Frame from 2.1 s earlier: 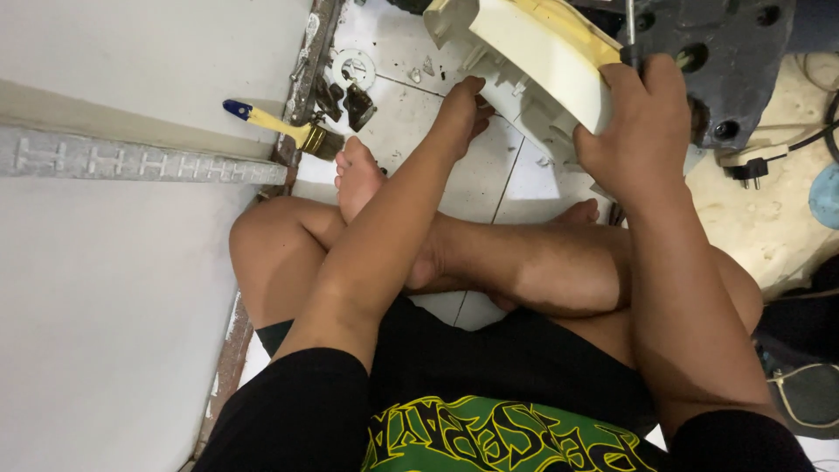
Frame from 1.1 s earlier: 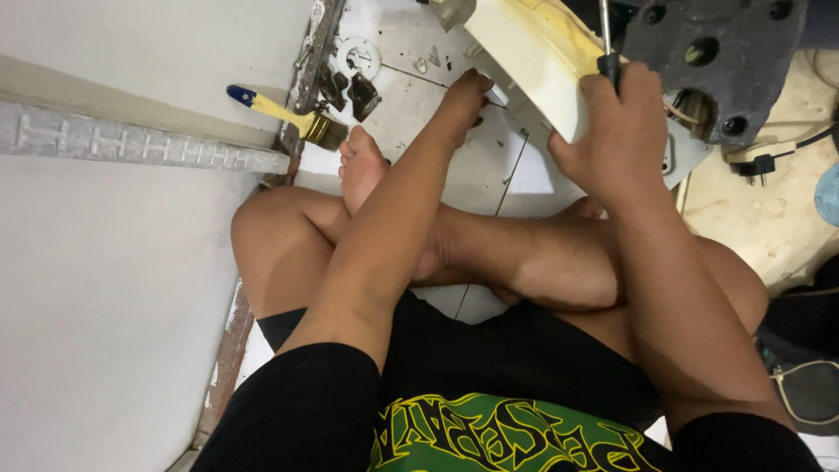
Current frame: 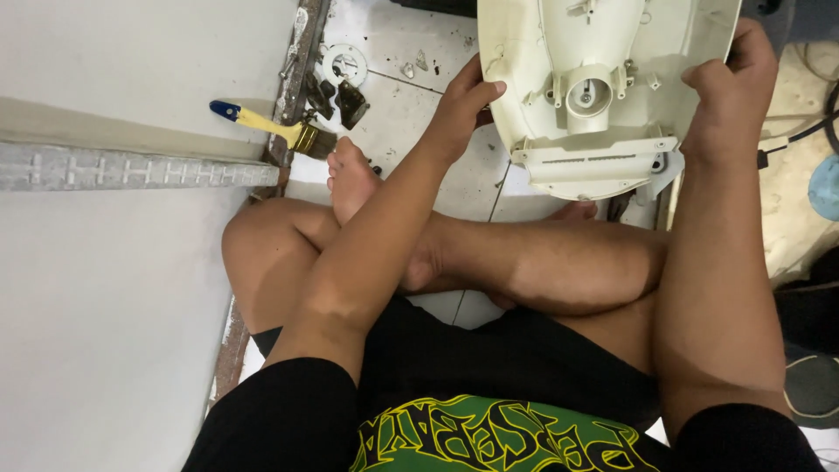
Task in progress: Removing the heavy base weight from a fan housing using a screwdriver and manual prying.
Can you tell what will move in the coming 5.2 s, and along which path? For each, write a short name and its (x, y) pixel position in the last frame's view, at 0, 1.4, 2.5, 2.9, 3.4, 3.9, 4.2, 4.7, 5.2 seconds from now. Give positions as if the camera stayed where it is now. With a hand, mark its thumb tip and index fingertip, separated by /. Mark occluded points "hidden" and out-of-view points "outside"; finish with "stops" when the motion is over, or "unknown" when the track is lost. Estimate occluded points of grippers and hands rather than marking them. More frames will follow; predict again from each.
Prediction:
cream plastic fan housing: (596, 72) (532, 58) (540, 49) (547, 58) (586, 74) (595, 74) (589, 76) (588, 79) (581, 82)
black-handled screwdriver: hidden (581, 71) (620, 43) (652, 28) (718, 35) (730, 40) (725, 38) (714, 39) (707, 42)
left hand: (497, 91)/(502, 51) (500, 85)/(491, 57) (382, 112)/(389, 103) (387, 111)/(388, 108) (469, 158)/(468, 167) (516, 127)/(514, 123) (483, 141)/(484, 143) (484, 147)/(489, 145) (479, 174)/(492, 168)
right hand: (702, 81)/(707, 32) (540, 133)/(562, 90) (558, 117)/(595, 70) (598, 101)/(619, 51) (697, 58)/(709, 4) (706, 38)/(710, 7) (709, 47)/(714, 5) (699, 53)/(707, 13) (691, 55)/(706, 19)

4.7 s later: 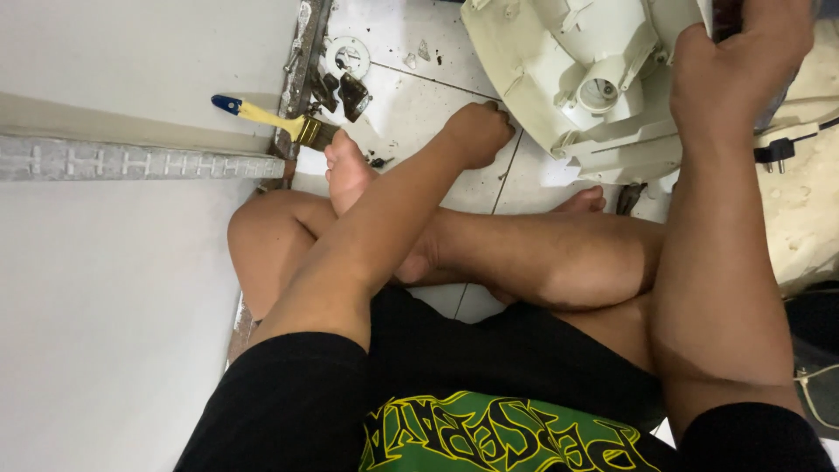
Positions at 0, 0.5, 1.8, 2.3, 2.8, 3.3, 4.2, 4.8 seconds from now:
cream plastic fan housing: (593, 63) (586, 66) (595, 64) (599, 63) (607, 62) (582, 65) (574, 44) (561, 32)
black-handled screwdriver: (725, 17) (717, 21) (731, 21) (750, 15) (767, 14) (719, 19) (712, 18) (690, 21)
left hand: (488, 138)/(493, 137) (483, 166)/(496, 160) (476, 150)/(480, 152) (370, 145)/(379, 132) (375, 155)/(382, 146) (459, 80)/(470, 58) (639, 52)/(638, 57) (605, 77)/(602, 65)
right hand: (709, 32)/outside (701, 35)/outside (711, 31)/(723, 2) (720, 21)/outside (734, 24)/outside (690, 34)/(708, 2) (674, 43)/outside (658, 45)/(672, 0)

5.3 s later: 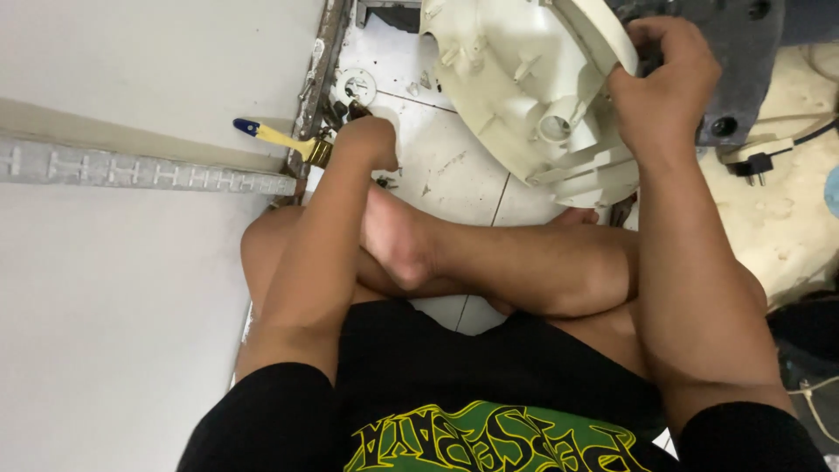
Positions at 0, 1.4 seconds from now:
cream plastic fan housing: (537, 81) (517, 70)
black-handled screwdriver: (649, 56) (630, 63)
left hand: (388, 167)/(378, 156) (446, 97)/(449, 76)
right hand: (625, 67)/(634, 32) (599, 81)/(617, 59)

